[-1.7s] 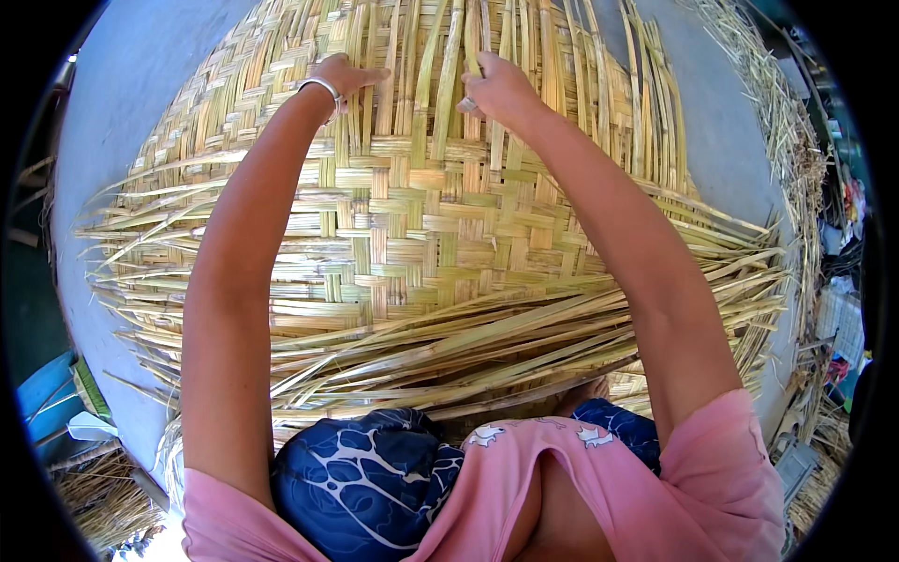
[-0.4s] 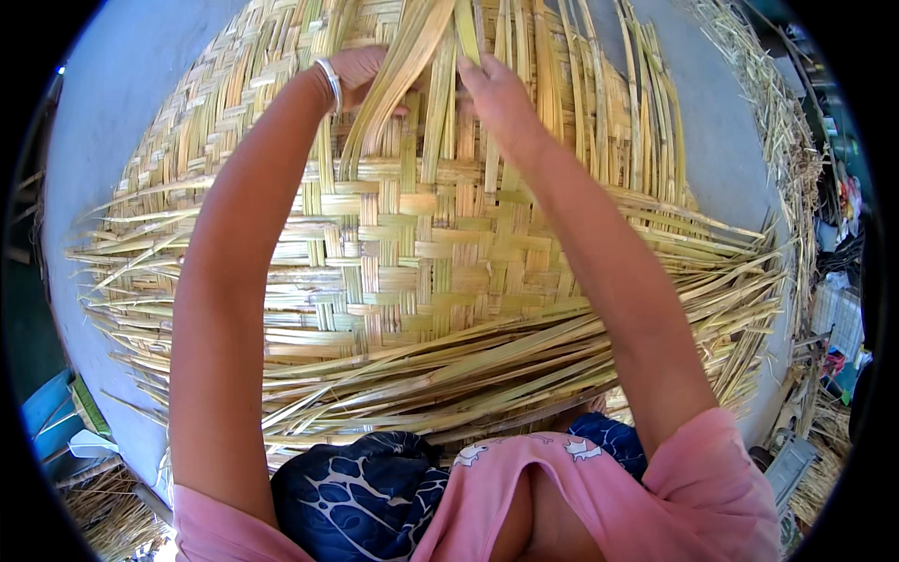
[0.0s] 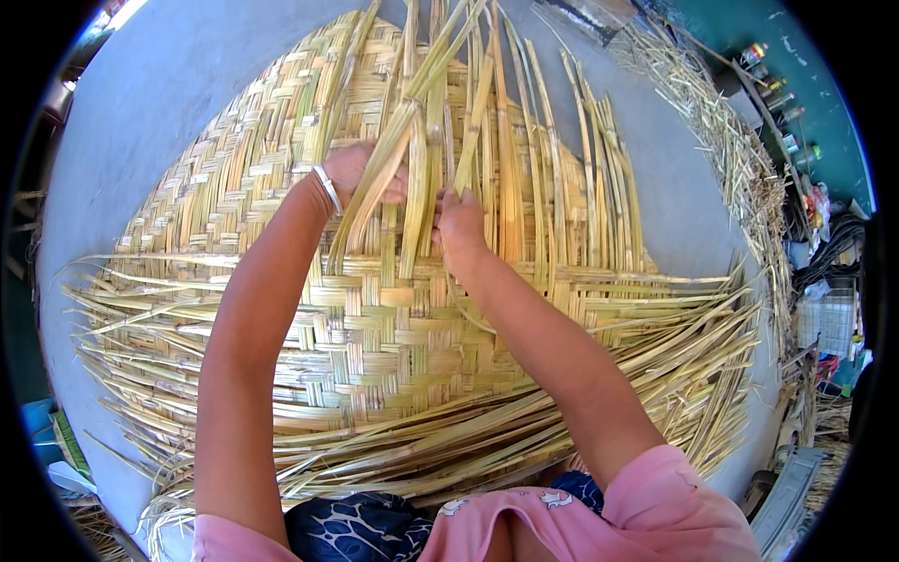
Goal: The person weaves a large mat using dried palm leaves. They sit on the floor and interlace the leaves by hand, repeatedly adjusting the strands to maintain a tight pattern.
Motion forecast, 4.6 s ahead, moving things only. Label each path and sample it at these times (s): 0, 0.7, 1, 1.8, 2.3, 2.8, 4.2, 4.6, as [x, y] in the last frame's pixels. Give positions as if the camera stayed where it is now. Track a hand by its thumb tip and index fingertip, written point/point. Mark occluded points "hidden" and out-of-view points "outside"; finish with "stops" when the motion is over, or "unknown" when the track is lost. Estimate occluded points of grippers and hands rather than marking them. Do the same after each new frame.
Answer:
long yellow-green palm strip: [458, 292] [385, 185] [381, 220] [368, 234] [350, 238] [390, 248] [430, 264] [456, 253]
left hand: [401, 150]/[411, 151] [258, 170]/[260, 169] [252, 216]/[247, 219] [232, 219]/[231, 217] [177, 243]/[167, 242] [323, 228]/[308, 228] [385, 273]/[393, 243] [407, 269]/[384, 237]
right hand: [447, 190]/[437, 191] [430, 202]/[427, 203] [451, 228]/[456, 232] [459, 231]/[469, 229] [461, 230]/[469, 231] [455, 232]/[465, 230] [456, 249]/[454, 246] [509, 264]/[504, 264]

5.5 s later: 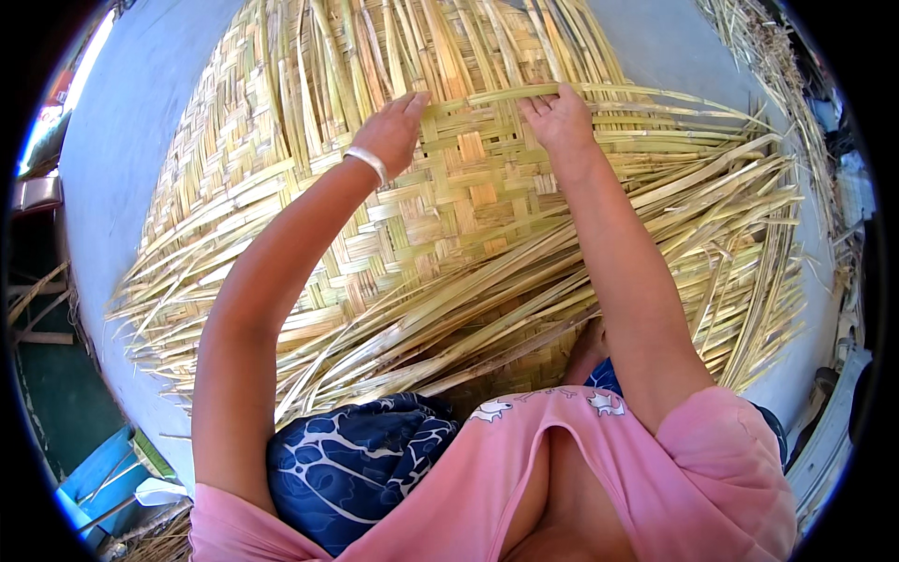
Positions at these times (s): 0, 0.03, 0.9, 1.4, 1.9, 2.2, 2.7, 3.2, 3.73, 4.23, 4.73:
long yellow-green palm strip: [478, 98] [481, 97] [390, 118] [384, 60] [381, 62] [412, 67] [455, 105] [456, 118] [463, 110] hidden hidden
long yellow-green palm strip: hidden hidden hidden hidden hidden hidden hidden hidden hidden [504, 251] [579, 218]
left hand: [413, 129]/[418, 97] [421, 129]/[426, 96] [406, 87]/[405, 89] [394, 88]/[398, 85] [403, 94]/[404, 83] [433, 85]/[436, 80] [396, 97]/[394, 93] [419, 143]/[417, 118] [415, 165]/[410, 135] [433, 254]/[435, 260] [414, 295]/[405, 297]
right hand: [557, 82]/[544, 81] [559, 82]/[545, 81] [481, 64]/[494, 69] [460, 56]/[471, 60] [465, 52]/[476, 57] [464, 41]/[462, 42] [530, 78]/[532, 71] [533, 89]/[531, 76] [787, 81]/[780, 71] [645, 203]/[626, 210] [699, 156]/[683, 152]

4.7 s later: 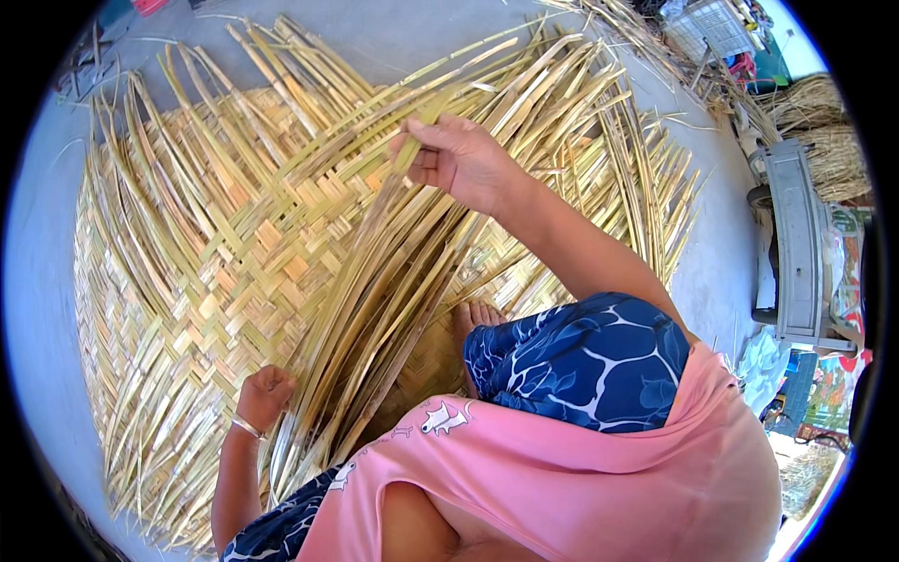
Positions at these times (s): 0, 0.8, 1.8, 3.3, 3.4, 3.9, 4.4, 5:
long yellow-green palm strip: [358, 246] [292, 224] hidden [131, 381] [120, 371] [129, 306] stops
left hand: [293, 381]/[288, 386] [178, 432]/[174, 441] unknown
right hand: [415, 121]/[403, 128] [506, 76]/[506, 79] [611, 129]/[620, 125] [396, 149]/[395, 157] [378, 153]/[379, 160] [197, 223]/[215, 221] [148, 250]/[156, 244] [149, 246]/[156, 242]

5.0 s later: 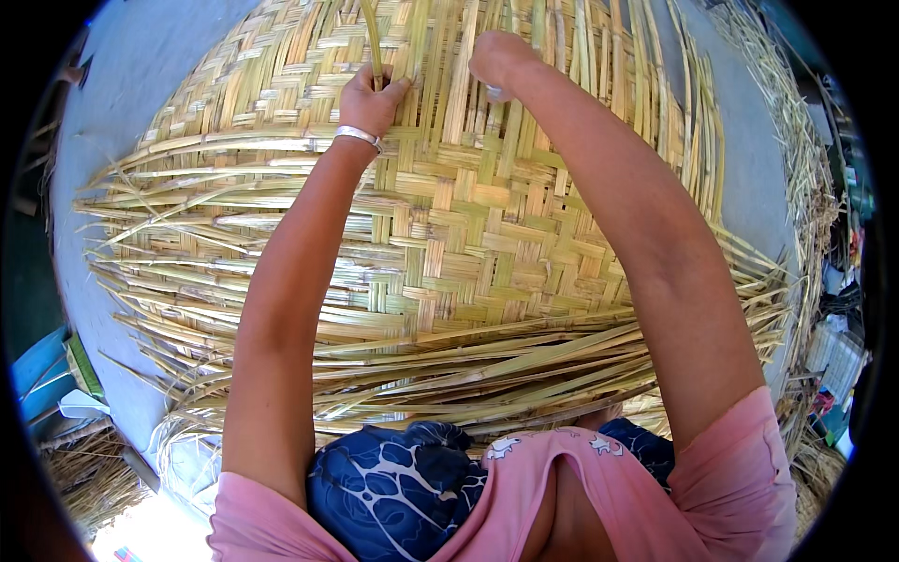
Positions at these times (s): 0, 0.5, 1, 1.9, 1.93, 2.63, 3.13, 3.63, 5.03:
long yellow-green palm strip: [377, 63] [383, 60] [373, 60] [381, 33] [386, 33] [497, 115] [547, 128] [570, 134] [594, 157]
left hand: [407, 81]/[395, 76] [406, 71]/[403, 67] [387, 61]/[402, 57] [396, 53]/[413, 42] [400, 53]/[417, 40] [375, 94]/[373, 93] [341, 93]/[339, 96] [333, 100]/[334, 98] [533, 153]/[539, 131]
right hand: [485, 65]/[485, 68] [482, 60]/[488, 64] [473, 59]/[484, 58] outside/[431, 8] outside/[428, 6] [593, 122]/[589, 122] [617, 165]/[616, 161] [663, 170]/[654, 162] [698, 153]/[685, 154]

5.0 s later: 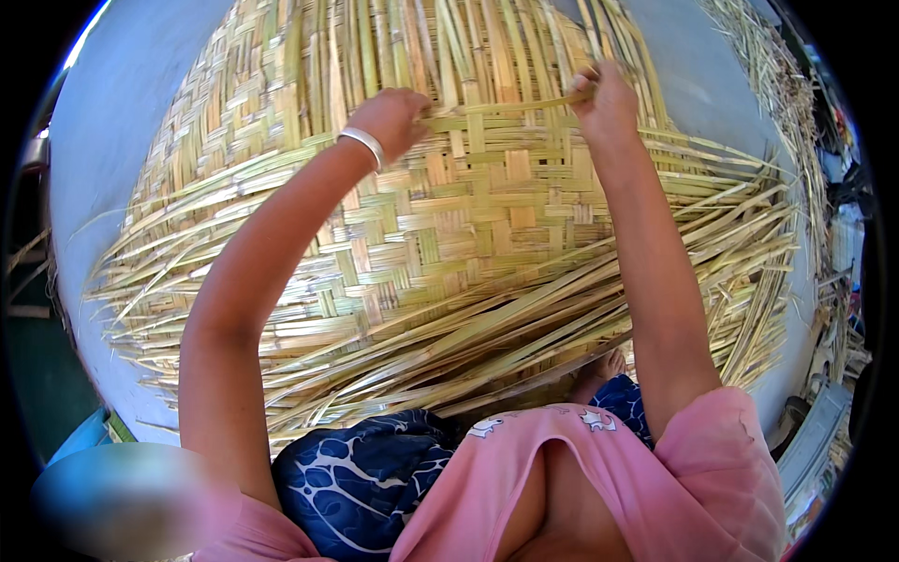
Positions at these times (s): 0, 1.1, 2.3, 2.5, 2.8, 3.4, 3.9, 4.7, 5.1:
bundle of loose dried palm strips: [478, 340] [478, 340] [478, 340] [478, 340] [478, 340] [478, 340] [478, 340] [523, 317] [517, 343]
long yellow-green palm strip: [485, 108] [376, 117] [473, 72] [480, 97] [482, 114] [507, 126] [505, 128] hidden hidden
left hand: [423, 129]/[425, 106] [399, 67]/[407, 74] [409, 64]/[419, 79] [402, 66]/[415, 81] [404, 69]/[418, 86] [471, 155]/[474, 121] [471, 160]/[471, 122] [477, 343]/[462, 315] [458, 392]/[435, 319]
right hand: [598, 59]/[585, 66] [488, 48]/[496, 48] [566, 26]/[557, 21] [571, 78]/[573, 77] [570, 105]/[571, 111] [556, 137]/[553, 129] [544, 137]/[543, 129] [586, 297]/[588, 277] [627, 317]/[619, 269]

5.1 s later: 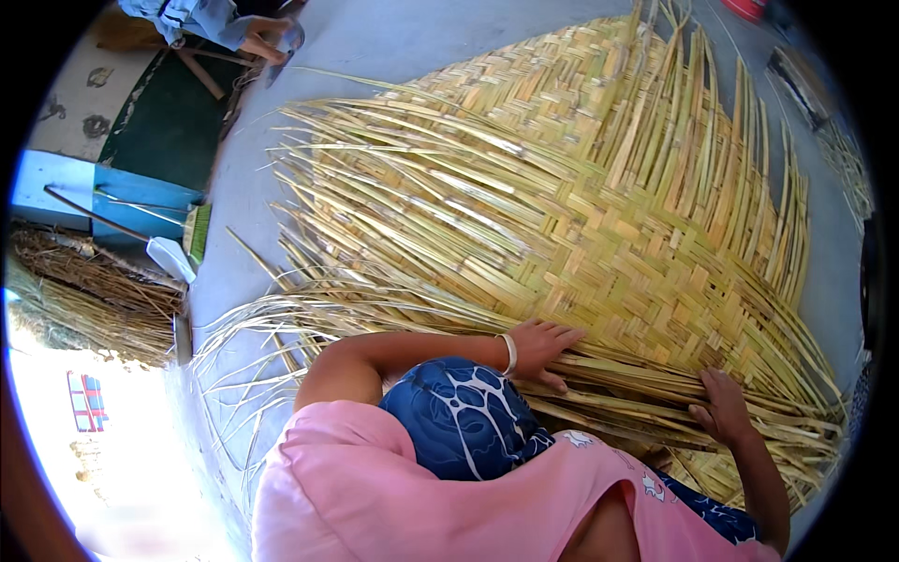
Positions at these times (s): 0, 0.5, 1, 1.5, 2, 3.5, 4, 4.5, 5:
bundle of loose dried palm strips: [611, 391] [592, 385] [584, 379] [599, 359] [611, 324] stops
left hand: [562, 390]/[581, 328] [501, 391]/[524, 357] [494, 352]/[512, 319] [486, 335]/[496, 324] [465, 280]/[480, 270] [626, 212]/[610, 200] [622, 210]/[608, 197] [636, 209]/[615, 199] [642, 173]/[638, 164]
right hand: [695, 411]/[707, 374] [685, 423]/[702, 383] [672, 459]/[694, 395] [685, 413]/[693, 371] [705, 379]/[708, 354] stops

